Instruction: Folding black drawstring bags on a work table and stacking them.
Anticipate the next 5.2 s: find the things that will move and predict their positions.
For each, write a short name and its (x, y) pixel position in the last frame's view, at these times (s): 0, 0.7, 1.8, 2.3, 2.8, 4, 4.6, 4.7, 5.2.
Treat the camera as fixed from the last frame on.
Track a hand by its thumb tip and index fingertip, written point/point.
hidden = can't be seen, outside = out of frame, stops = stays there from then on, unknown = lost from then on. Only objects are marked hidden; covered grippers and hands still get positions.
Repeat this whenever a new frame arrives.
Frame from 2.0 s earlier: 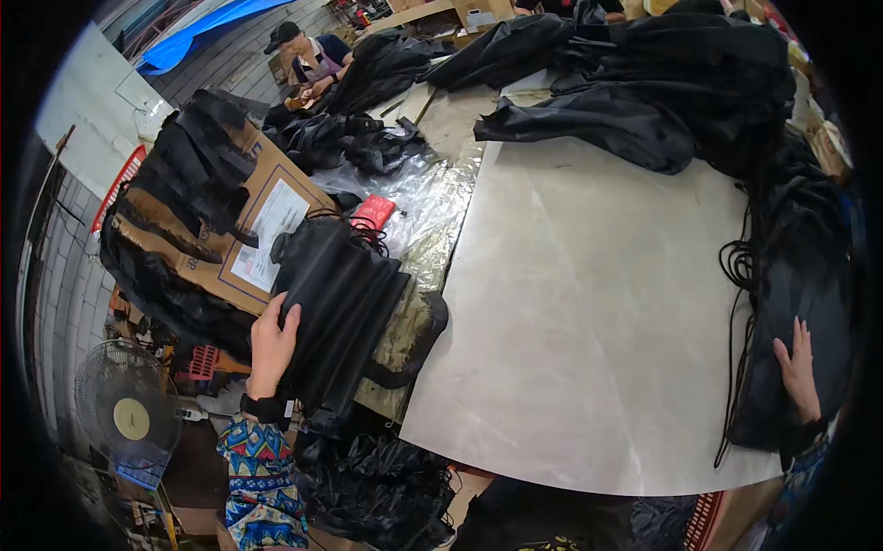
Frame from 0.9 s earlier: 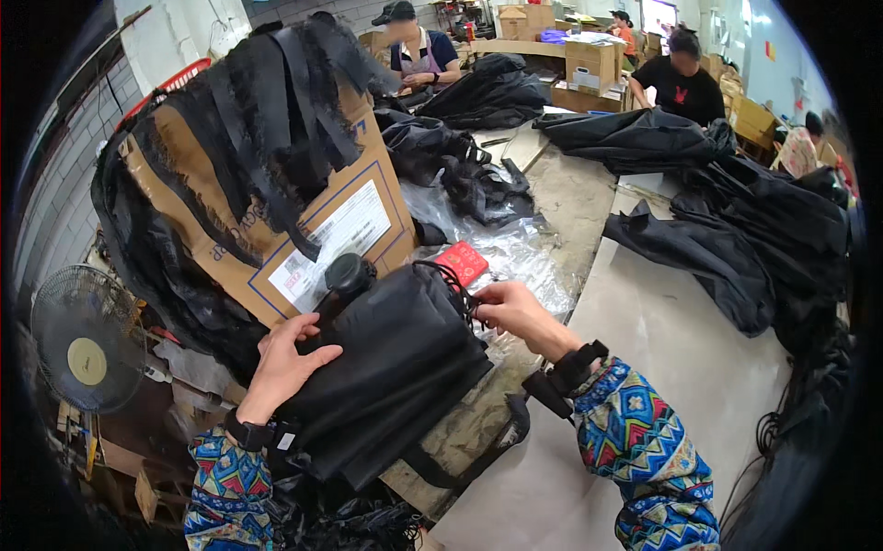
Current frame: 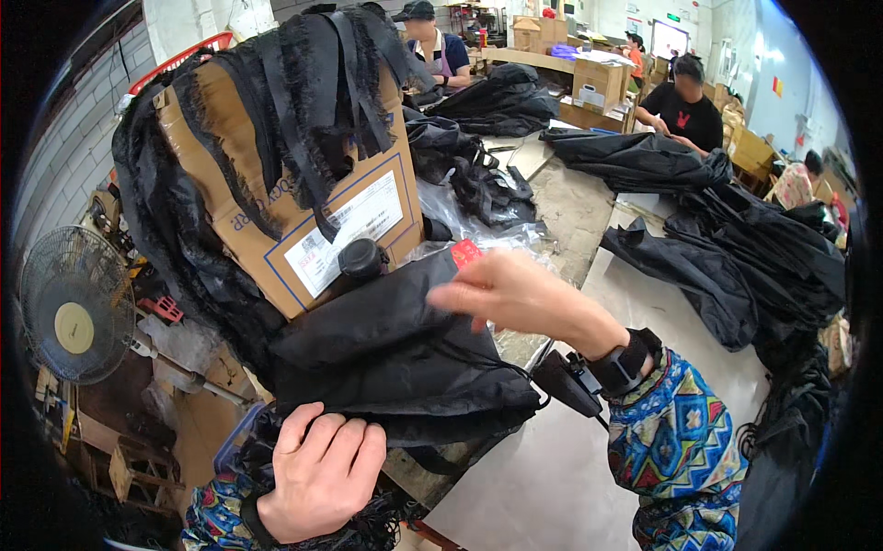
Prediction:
bunch of folded black bags: (400, 410) (416, 407) (402, 406) (418, 414) (388, 353) (380, 352) (513, 482) stops
black drawstring bag: (771, 498) (771, 498) (771, 498) (771, 498) (771, 498) (771, 498) (729, 522) (659, 517) (636, 544)
left hand: (370, 448)/(376, 432) (384, 444)/(392, 429) (385, 447)/(393, 422) (387, 445)/(394, 418) (339, 312)/(330, 301) (338, 303)/(334, 296) (499, 487)/(508, 459) (564, 526)/(585, 497) (623, 477)/(637, 458)
right hand: (454, 297)/(472, 299) (505, 302)/(510, 301) (451, 332)/(431, 331) (411, 384)/(367, 369) (501, 282)/(487, 284) (631, 478)/(627, 471) (654, 541)/(684, 512) outside/(630, 524) (645, 514)/(656, 493)

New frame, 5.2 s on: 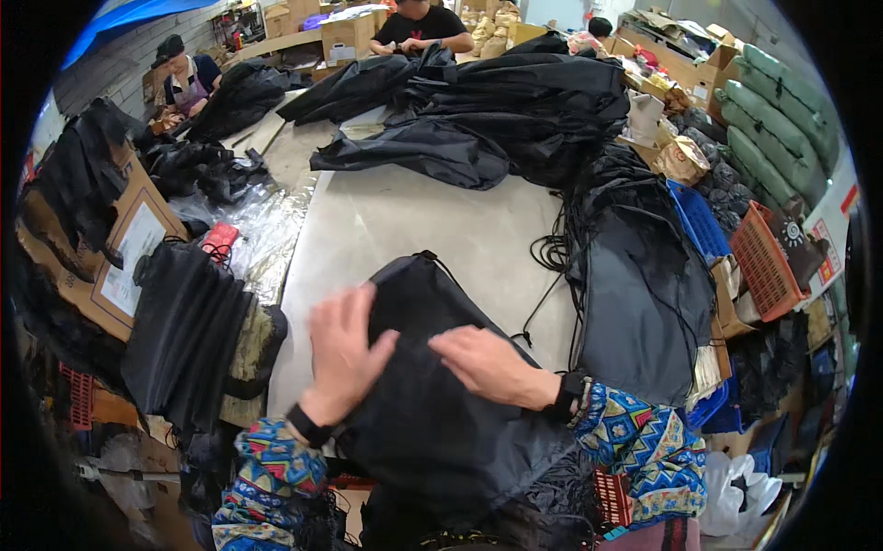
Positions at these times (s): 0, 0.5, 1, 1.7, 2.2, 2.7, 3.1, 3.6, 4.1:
black drawstring bag: (441, 386) (434, 372) (402, 382) (415, 361) (397, 357) (410, 352) (404, 356) (410, 394) (408, 390)
left hand: (387, 333)/(383, 310) (346, 297)/(339, 277) (238, 507)/(258, 514) (418, 334)/(408, 299) unknown
right hand: (457, 358)/(447, 334) (446, 355)/(426, 321) unknown

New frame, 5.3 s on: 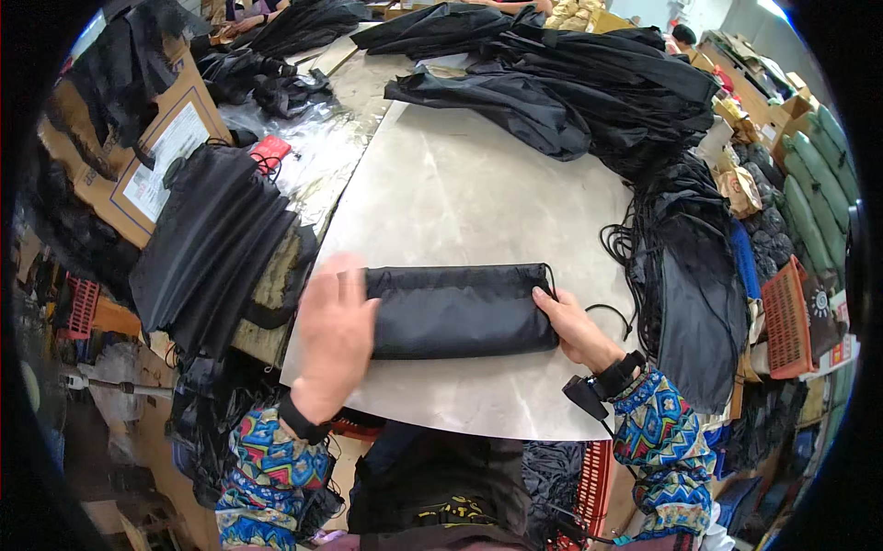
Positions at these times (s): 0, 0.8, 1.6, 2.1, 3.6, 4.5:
black drawstring bag: (448, 311) (391, 218) stops
black drawstring bag: (697, 310) (706, 316) (550, 380) (542, 361) (551, 320) (539, 319)
left hand: (386, 314)/(375, 274) (390, 241)/(380, 209) (496, 273)/(503, 249) (366, 431)/(379, 435) (510, 292)/(501, 261) (495, 332)/(482, 323)
right hand: (536, 290)/(524, 300) (670, 315)/(677, 318) (519, 349)/(517, 311) (483, 346)/(498, 272) (573, 328)/(575, 291) (548, 355)/(556, 356)

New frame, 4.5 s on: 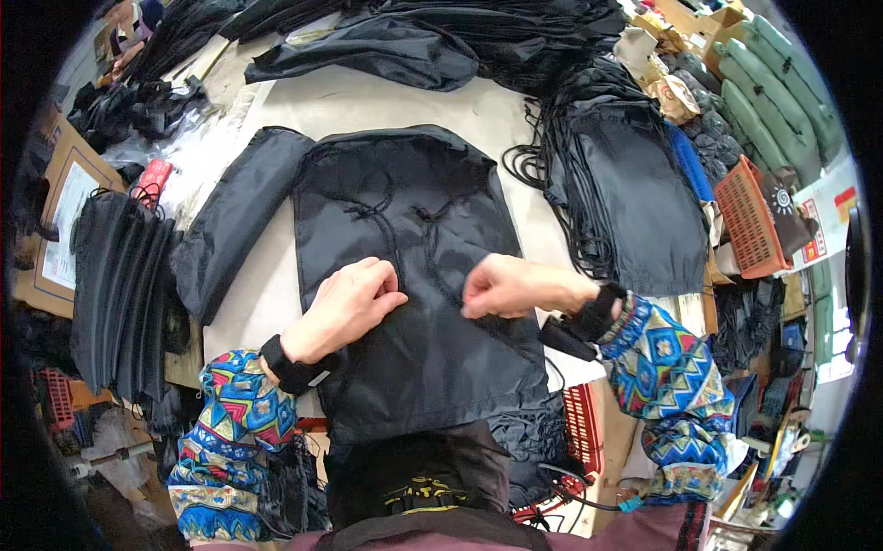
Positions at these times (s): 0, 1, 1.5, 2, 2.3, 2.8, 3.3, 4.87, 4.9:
black drawstring bag: (421, 282) (425, 282) (422, 275) (426, 321) (425, 316) (415, 282) (425, 269) (250, 200) (251, 199)
black drawstring bag: (642, 207) (642, 207) (642, 207) (642, 207) (642, 207) (642, 207) (642, 207) (662, 206) (664, 205)
left hand: (404, 298)/(389, 292) (417, 301)/(401, 292) (317, 232)/(321, 224) (426, 297)/(450, 263) (418, 311)/(445, 286) (297, 228)/(344, 238) (381, 293)/(367, 240) (223, 210)/(210, 180) (224, 206)/(211, 174)
right hand: (470, 311)/(482, 310) (439, 274)/(449, 279) (502, 201)/(502, 188) (543, 233)/(532, 209) (547, 341)/(517, 331) (496, 271)/(487, 257) (505, 241)/(502, 247) (625, 232)/(636, 220) (632, 232)/(640, 224)

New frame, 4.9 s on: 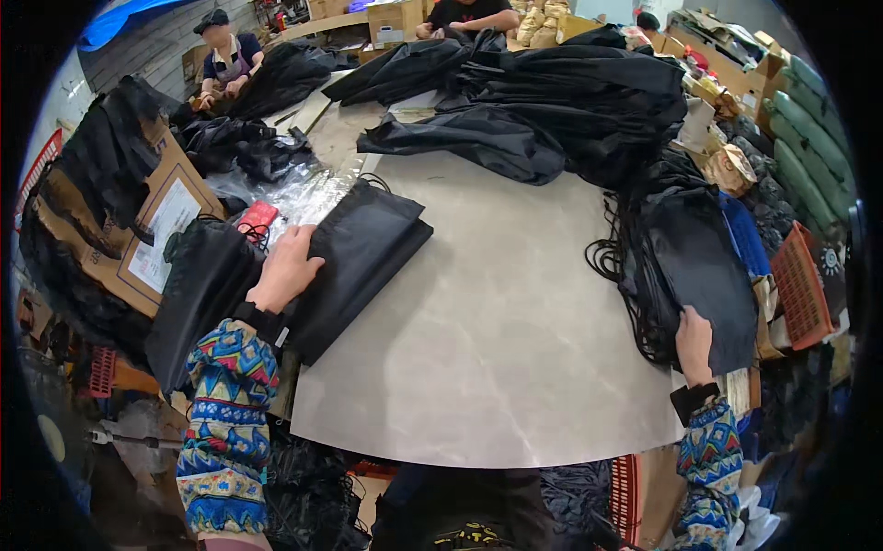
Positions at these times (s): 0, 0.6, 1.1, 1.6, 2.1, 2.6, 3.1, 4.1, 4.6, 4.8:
black drawstring bag: (708, 287) (562, 416) (539, 374) (485, 376) (492, 362) (513, 357) (500, 351) (492, 406) (494, 401) (493, 385)
left hand: (323, 264)/(313, 233) (536, 329)/(521, 281) (388, 437)/(386, 447) (474, 368)/(473, 356) (481, 352)/(491, 323) (489, 330)/(474, 308) (429, 291)/(413, 275) (482, 406)/(515, 375) (477, 417)/(505, 396) (435, 377)/(457, 366)
right hand: (680, 313)/(687, 305) (545, 412)/(559, 359) (501, 373)/(510, 305) (496, 302)/(495, 272) (679, 339)/(667, 337) (550, 350)/(550, 325) (572, 295)/(585, 275) (610, 401)/(591, 380) (574, 438)/(557, 421) (575, 407)/(564, 394)

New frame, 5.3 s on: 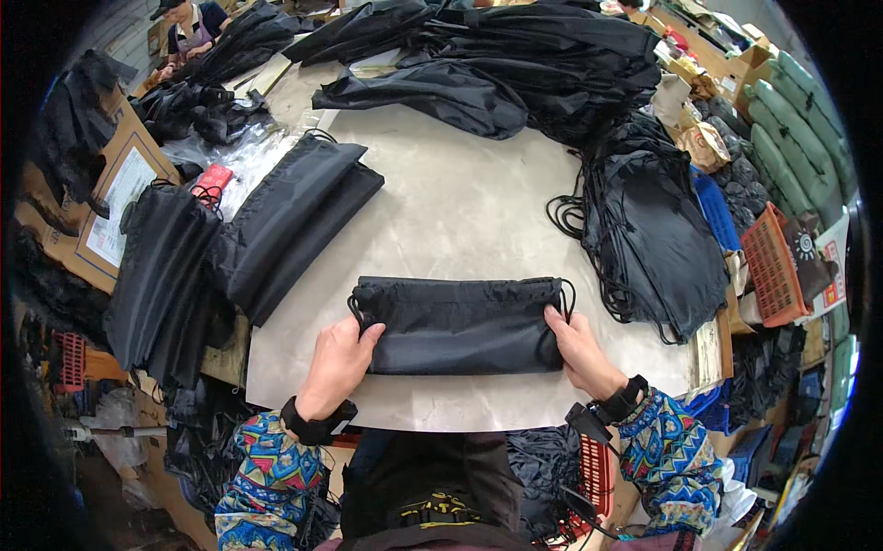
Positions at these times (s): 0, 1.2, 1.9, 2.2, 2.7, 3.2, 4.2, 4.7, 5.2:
black drawstring bag: (462, 326) (458, 320) (285, 215) (273, 202) (257, 196) stops
black drawstring bag: (665, 248) (665, 248) (665, 248) (675, 244) (691, 242) (531, 341) (457, 325) (441, 329) (423, 337)
left hand: (379, 329)/(362, 320) (453, 299)/(448, 274) (249, 204)/(242, 191) (269, 211)/(266, 188) (358, 311)/(366, 274) (441, 268)/(413, 241) (385, 230)/(377, 204) (178, 417)/(190, 417) (433, 293)/(432, 284)
right hand: (548, 309)/(535, 321) (511, 360)/(519, 302) (597, 298)/(621, 262) (646, 274)/(647, 269) (647, 280)/(645, 282) (496, 419)/(508, 391) (441, 289)/(411, 238) (433, 285)/(432, 224) (469, 247)/(488, 213)

